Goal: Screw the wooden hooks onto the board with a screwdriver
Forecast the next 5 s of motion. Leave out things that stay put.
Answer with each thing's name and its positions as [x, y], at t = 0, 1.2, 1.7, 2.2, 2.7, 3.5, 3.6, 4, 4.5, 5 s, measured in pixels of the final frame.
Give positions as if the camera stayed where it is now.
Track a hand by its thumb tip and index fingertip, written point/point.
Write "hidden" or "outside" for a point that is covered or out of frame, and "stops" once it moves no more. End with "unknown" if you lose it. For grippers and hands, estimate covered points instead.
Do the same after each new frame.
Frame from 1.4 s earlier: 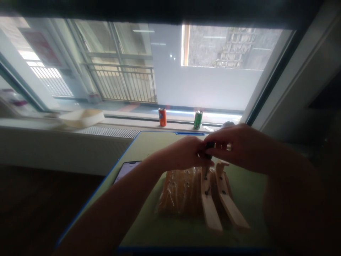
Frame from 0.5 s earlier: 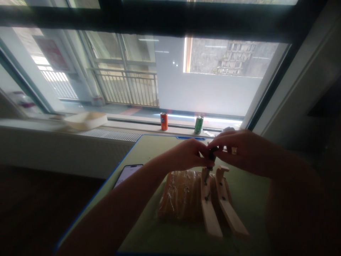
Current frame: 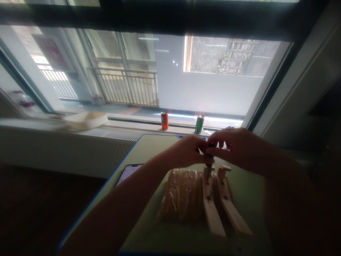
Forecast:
left hand: [213, 162]/[210, 158] [213, 162]/[209, 159] [213, 163]/[207, 161] [215, 167]/[210, 164] [215, 169]/[213, 164] [215, 168]/[218, 165] [217, 171]/[216, 163] [216, 171]/[216, 166] [218, 169]/[216, 165] [216, 163]/[214, 165]
right hand: [212, 151]/[208, 149] [209, 150]/[208, 149] [209, 152]/[211, 150] [213, 155]/[213, 152] [215, 157]/[213, 155] [217, 157]/[213, 155] [216, 159]/[219, 157] [215, 158]/[224, 155] [216, 158]/[226, 160] [212, 158]/[206, 144]

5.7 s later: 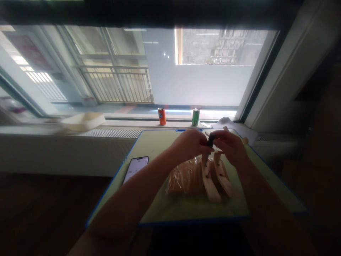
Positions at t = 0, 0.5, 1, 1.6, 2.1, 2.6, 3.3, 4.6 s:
black-handled screwdriver: [209, 147] [209, 147] [209, 146] [206, 143] [203, 129] [206, 129] [204, 132] [203, 132]
plastic-wrapped wooden board with hooks: [197, 178] [197, 178] [197, 178] [199, 175] [197, 158] stops
left hand: [214, 151]/[208, 150] [214, 150]/[209, 149] [206, 149]/[203, 145] [184, 196]/[192, 155] [185, 172]/[191, 143] [210, 134]/[207, 132] [206, 134]/[208, 127] [206, 135]/[206, 132]
right hand: [214, 143]/[212, 135] [212, 146]/[210, 137] [213, 144]/[208, 134] [207, 140]/[202, 131] [205, 126]/[200, 124] [204, 127]/[209, 128] [206, 127]/[203, 126] [205, 126]/[208, 126]

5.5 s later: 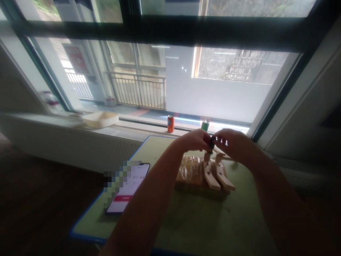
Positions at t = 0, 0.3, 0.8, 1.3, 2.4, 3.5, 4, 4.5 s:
right hand: [216, 142]/[214, 141] [215, 142]/[213, 141] [213, 146]/[214, 145] [214, 143]/[210, 139] [212, 143]/[218, 143] [215, 143]/[213, 140] [215, 145]/[212, 142] [210, 148]/[207, 142]

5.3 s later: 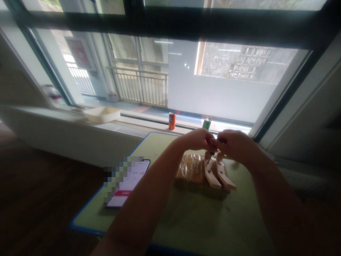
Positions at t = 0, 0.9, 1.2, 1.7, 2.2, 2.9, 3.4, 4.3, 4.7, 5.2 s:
left hand: [216, 154]/[215, 151] [215, 151]/[215, 149] [215, 152]/[213, 150] [212, 151]/[214, 151] [214, 152]/[216, 152] [213, 150]/[214, 151] [204, 155]/[206, 150] [212, 171]/[213, 171] [213, 150]/[213, 154] [232, 161]/[222, 156]
right hand: [213, 142]/[222, 148] [215, 144]/[219, 145] [212, 141]/[220, 149] [213, 143]/[213, 147] [217, 143]/[216, 147] [213, 144]/[218, 148] [217, 138]/[228, 146] unknown

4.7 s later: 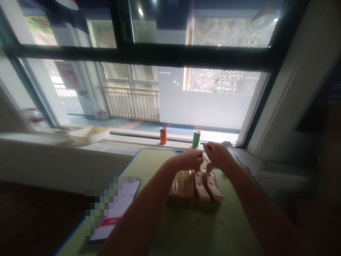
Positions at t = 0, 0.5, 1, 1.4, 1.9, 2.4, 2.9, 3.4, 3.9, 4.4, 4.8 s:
left hand: [201, 161]/[202, 165] [217, 170]/[209, 166] [217, 172]/[209, 168] [218, 172]/[210, 167] [229, 180]/[218, 164] [230, 180]/[216, 166] [229, 183]/[219, 170] [231, 184]/[221, 166] [214, 166]/[204, 168] [213, 197]/[198, 190] [197, 172]/[198, 177]
right hand: [205, 145]/[207, 153] [205, 143]/[205, 152] [205, 143]/[207, 152] [205, 142]/[206, 152] [211, 137]/[212, 148] [211, 138]/[214, 148] [210, 139]/[213, 149] [213, 136]/[215, 147] [211, 138]/[212, 145] [207, 144]/[202, 136] [209, 143]/[205, 135]

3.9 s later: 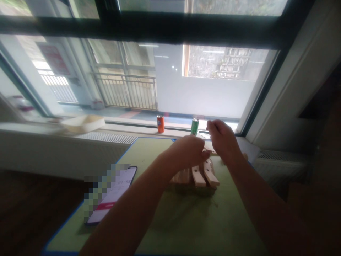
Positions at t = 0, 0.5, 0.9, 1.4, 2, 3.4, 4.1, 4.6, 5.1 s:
black-handled screwdriver: hidden [207, 140] [205, 139] [215, 135] [214, 137] [199, 151] [198, 148] [199, 150] [200, 151]
left hand: [210, 152]/[200, 155] [207, 183]/[194, 177] [193, 159]/[193, 164] [200, 163]/[201, 160] [197, 171]/[204, 167] [193, 158]/[194, 154] [202, 155]/[200, 152] [201, 155]/[200, 153] [204, 157]/[202, 154]
right hand: [208, 123]/[209, 131] [204, 130]/[198, 121] [206, 128]/[201, 120] [215, 124]/[210, 118] [213, 125]/[209, 120] [197, 141]/[195, 138] [201, 139]/[192, 138] [198, 140]/[203, 141] [201, 143]/[203, 143]

